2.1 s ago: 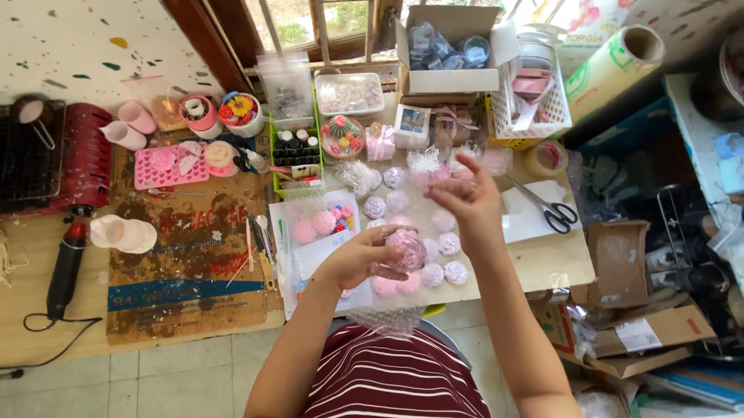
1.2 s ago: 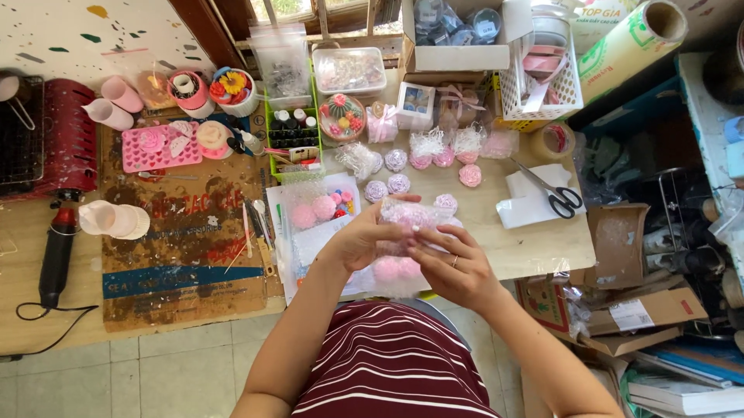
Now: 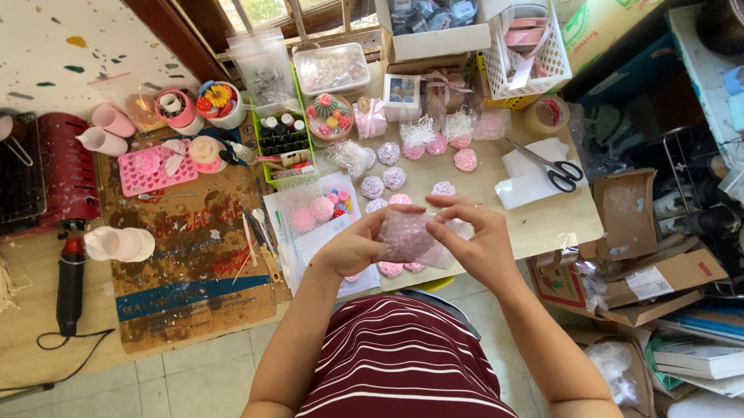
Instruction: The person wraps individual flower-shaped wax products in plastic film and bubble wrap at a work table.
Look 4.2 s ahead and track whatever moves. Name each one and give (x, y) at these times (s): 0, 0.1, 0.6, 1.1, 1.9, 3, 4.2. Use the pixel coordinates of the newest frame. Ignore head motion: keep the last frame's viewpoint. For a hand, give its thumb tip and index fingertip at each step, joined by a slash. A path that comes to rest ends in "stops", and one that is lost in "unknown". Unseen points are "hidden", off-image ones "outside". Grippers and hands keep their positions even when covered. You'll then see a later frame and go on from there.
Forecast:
pink wax flower: (403, 235) (405, 235) (416, 212) (425, 230) (428, 233) (419, 237) (419, 240)
small bubble wrap sheet: (413, 238) (413, 237) (418, 216) (424, 238) (423, 241) (414, 245) (412, 248)
left hand: (401, 257)/(419, 213) (398, 254)/(415, 213) (421, 214)/(406, 179) (431, 206)/(418, 195) (428, 207)/(419, 202) (417, 212)/(409, 205) (417, 214)/(412, 213)
right hand: (431, 227)/(434, 222) (430, 222)/(435, 224) (442, 212)/(449, 205) (494, 264)/(491, 263) (518, 259)/(510, 255) (523, 241)/(527, 237) (523, 250)/(514, 239)

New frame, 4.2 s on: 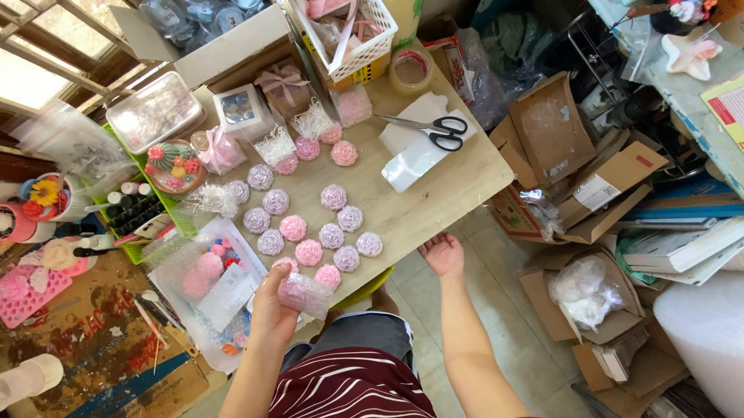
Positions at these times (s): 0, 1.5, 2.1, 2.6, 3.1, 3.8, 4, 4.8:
pink wax flower: (298, 293) (312, 289) (318, 281) (325, 268) (310, 260) (264, 290) (254, 295) (267, 294)
small bubble wrap sheet: (305, 296) (318, 292) (325, 283) (331, 271) (318, 263) (269, 293) (257, 298) (274, 297)
strip of clear tape: hidden (441, 231) (435, 240) (429, 241) (394, 251) (257, 294) (239, 303) (270, 297)
left hand: (284, 267)/(285, 264) (297, 264)/(297, 261) (304, 256)/(304, 251) (310, 243)/(315, 238) (295, 237)/(294, 230) (261, 247)/(259, 237) (252, 253)/(253, 242) (233, 268)/(243, 244)
right hand: (447, 234)/(436, 225) (439, 232)/(440, 232) (438, 244)/(434, 242) (440, 250)/(435, 249) (435, 285)/(435, 279) (262, 305)/(270, 266) (247, 309)/(251, 273) (267, 269)/(278, 260)

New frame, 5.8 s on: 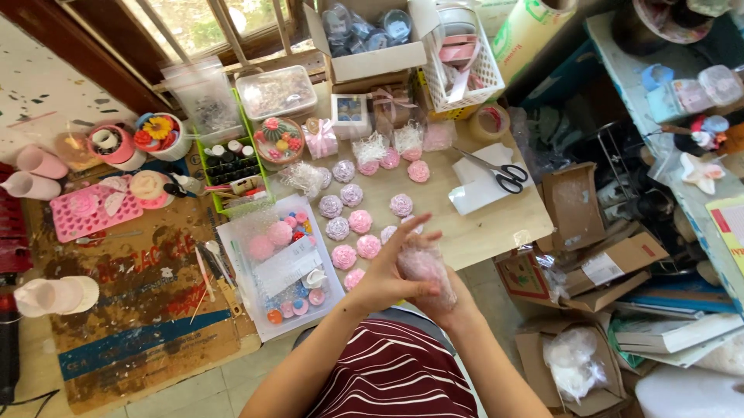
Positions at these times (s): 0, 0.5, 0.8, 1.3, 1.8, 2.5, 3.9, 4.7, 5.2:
pink wax flower: (423, 271) (406, 234) (422, 221) (446, 198) (458, 142) (435, 218) (402, 261) (397, 253) (400, 270)
small bubble wrap sheet: (425, 274) (406, 232) (422, 221) (446, 198) (457, 142) (437, 218) (402, 261) (397, 253) (400, 270)
clear plastic box with white paper shreds: (370, 149) (370, 149) (370, 149) (375, 145) (403, 176) (399, 226) (400, 259) (399, 253) (403, 267)
left hand: (432, 295)/(419, 215) (420, 240)/(385, 194) (403, 187)/(377, 175) (375, 160)/(351, 129) (405, 208)/(380, 155) (403, 265)/(384, 198) (404, 293)/(404, 227) (406, 285)/(401, 220) (408, 313)/(417, 238)
right hand: (433, 254)/(408, 249) (401, 258)/(410, 237) (428, 230)/(425, 220) (466, 195)/(440, 188) (464, 175)/(471, 110) (440, 248)/(454, 194) (436, 280)/(432, 263) (432, 277)/(411, 233) (458, 307)/(394, 283)

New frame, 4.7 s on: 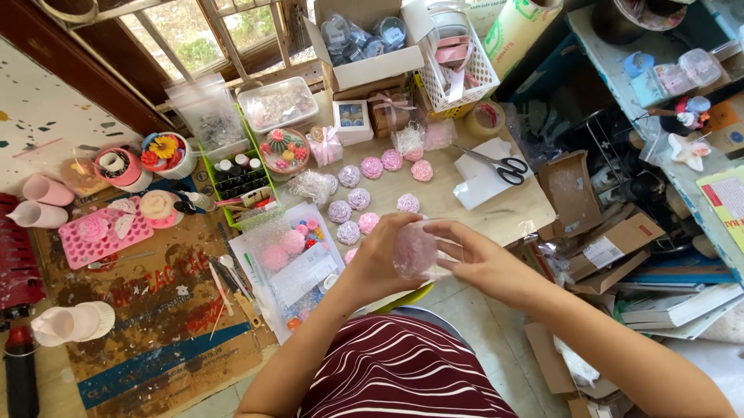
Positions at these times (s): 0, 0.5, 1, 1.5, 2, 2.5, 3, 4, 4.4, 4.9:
pink wax flower: (414, 248) (420, 264) (418, 277) (423, 253) (425, 233) (470, 246) (446, 243) (421, 243) (417, 242) (406, 234)
small bubble wrap sheet: (414, 248) (420, 264) (418, 277) (423, 253) (425, 233) (470, 246) (446, 243) (421, 243) (417, 242) (406, 234)
clear plastic box with white paper shreds: (415, 248) (421, 262) (420, 275) (424, 252) (428, 235) (479, 248) (453, 237) (424, 241) (419, 240) (408, 230)
left hand: (425, 279)/(416, 216) (432, 305)/(435, 232) (431, 314)/(438, 239) (418, 277)/(427, 202) (411, 222)/(445, 180) (466, 274)/(443, 183) (453, 263)/(451, 225) (415, 271)/(407, 244) (397, 279)/(360, 181) (372, 243)/(370, 194)
right hand: (449, 270)/(425, 229) (479, 296)/(416, 277) (474, 307)/(412, 278) (475, 254)/(443, 225) (478, 249)/(473, 240) (503, 271)/(522, 189) (475, 264)/(460, 224) (442, 274)/(437, 247) (441, 274)/(453, 224) (398, 277)/(418, 224)

